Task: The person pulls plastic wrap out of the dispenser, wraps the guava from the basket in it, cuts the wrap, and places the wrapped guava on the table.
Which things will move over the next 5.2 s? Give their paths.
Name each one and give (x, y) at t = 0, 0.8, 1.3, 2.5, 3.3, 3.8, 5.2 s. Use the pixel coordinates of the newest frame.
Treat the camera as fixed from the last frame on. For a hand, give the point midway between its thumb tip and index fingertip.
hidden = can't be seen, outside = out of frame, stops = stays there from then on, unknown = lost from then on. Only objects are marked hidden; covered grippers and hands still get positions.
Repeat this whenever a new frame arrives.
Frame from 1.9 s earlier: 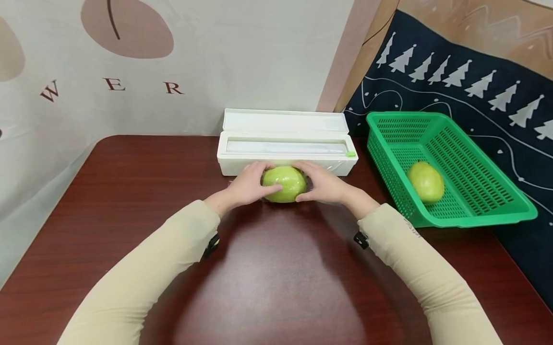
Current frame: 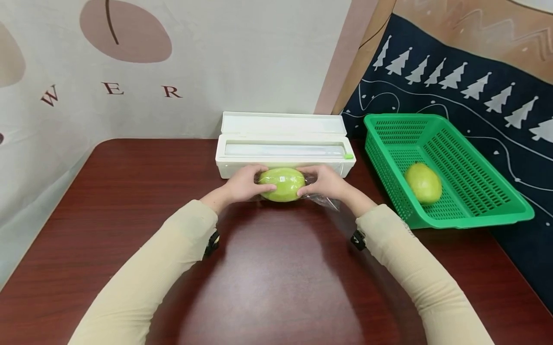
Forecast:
left hand: (265, 179) (263, 187) (263, 186) (261, 193) (252, 175) (284, 154) (340, 157)
right hand: (288, 182) (289, 188) (288, 185) (295, 191) (321, 166) (339, 154) (338, 155)

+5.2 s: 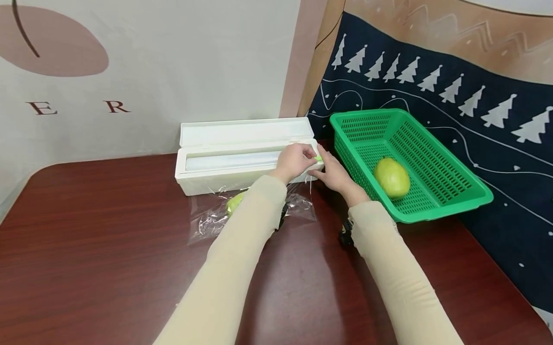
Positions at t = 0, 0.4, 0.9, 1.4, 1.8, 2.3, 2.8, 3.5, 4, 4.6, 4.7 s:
small green slide cutter: (319, 158) (317, 159) (307, 159) (292, 160) (275, 163) (262, 165) (241, 167) (217, 169) (191, 170) (181, 171) (181, 171)
left hand: (308, 159) (307, 159) (298, 159) (283, 161) (265, 163) (252, 165) (230, 167) (204, 169) (178, 172) (166, 173) (166, 173)

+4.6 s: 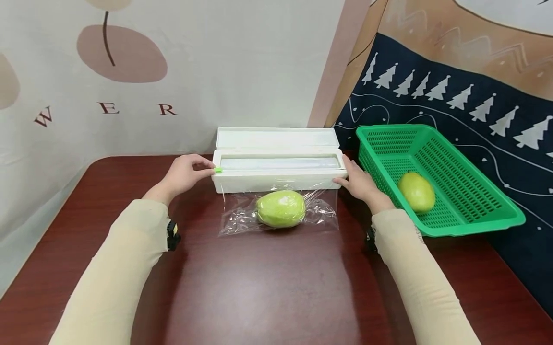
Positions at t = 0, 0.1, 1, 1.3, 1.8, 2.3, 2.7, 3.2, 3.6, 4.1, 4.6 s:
left hand: (204, 171) (204, 170) (219, 183) (221, 182) (223, 182) (223, 178) (223, 178) (220, 177) (219, 184) (221, 201) unknown
right hand: (332, 166) (332, 166) (330, 171) (329, 172) (330, 172) (333, 176) (334, 179) (337, 181) (339, 190) (334, 209) (330, 212)

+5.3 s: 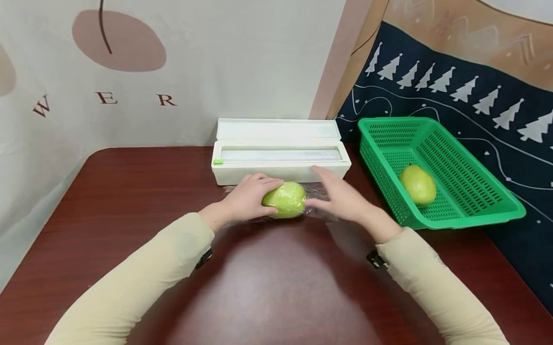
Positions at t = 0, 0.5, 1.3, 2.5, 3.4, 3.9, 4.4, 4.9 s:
clear plastic wrap sheet: (284, 201) (281, 199) (281, 198) (277, 195) (283, 196) (284, 196) (285, 200) (296, 195)
left hand: (274, 197) (270, 195) (266, 195) (242, 181) (268, 193) (271, 196) (276, 200) (273, 194)
right hand: (303, 184) (281, 198) (280, 196) (282, 197) (280, 197) (282, 196) (284, 193) (315, 206)

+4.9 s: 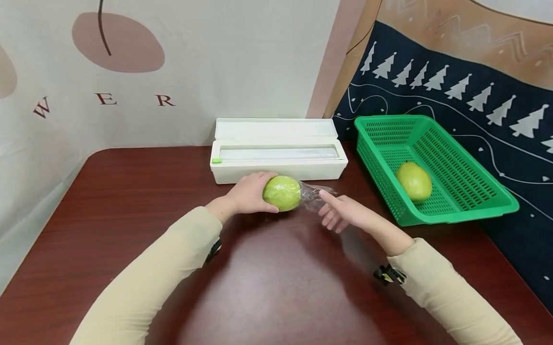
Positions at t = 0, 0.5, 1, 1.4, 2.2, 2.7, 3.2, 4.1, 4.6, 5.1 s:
green guava: (280, 193) (282, 198) (283, 201) (285, 206) stops
clear plastic wrap sheet: (294, 194) (289, 197) (286, 200) (286, 204) (281, 207) stops
left hand: (271, 193) (273, 198) (273, 198) (275, 198) (262, 206) (261, 205) (262, 205) (254, 190) (258, 194) (261, 197)
right hand: (313, 204) (301, 185) (285, 191) (282, 193) (278, 205) (281, 206) (281, 209) (285, 208) (285, 203) (286, 209)

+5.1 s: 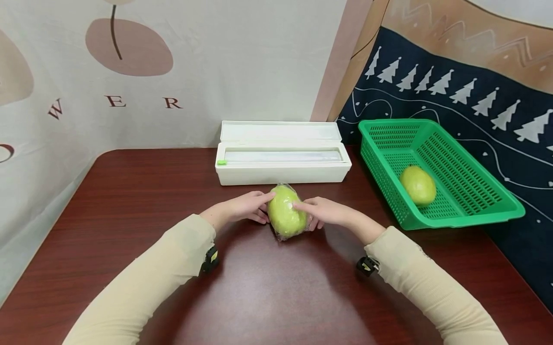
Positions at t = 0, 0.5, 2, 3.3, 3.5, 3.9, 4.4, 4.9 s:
green guava: (287, 211) (286, 210) (218, 162) (186, 181) (187, 180) (194, 179) stops
clear plastic wrap sheet: (287, 211) (286, 211) (218, 163) (186, 181) (187, 181) (194, 181) stops
left hand: (265, 199) (269, 198) (196, 154) (162, 176) (154, 172) (169, 152) (224, 152) (223, 164)
right hand: (290, 210) (289, 208) (223, 161) (183, 184) (188, 182) (226, 187) (304, 158) (336, 157)

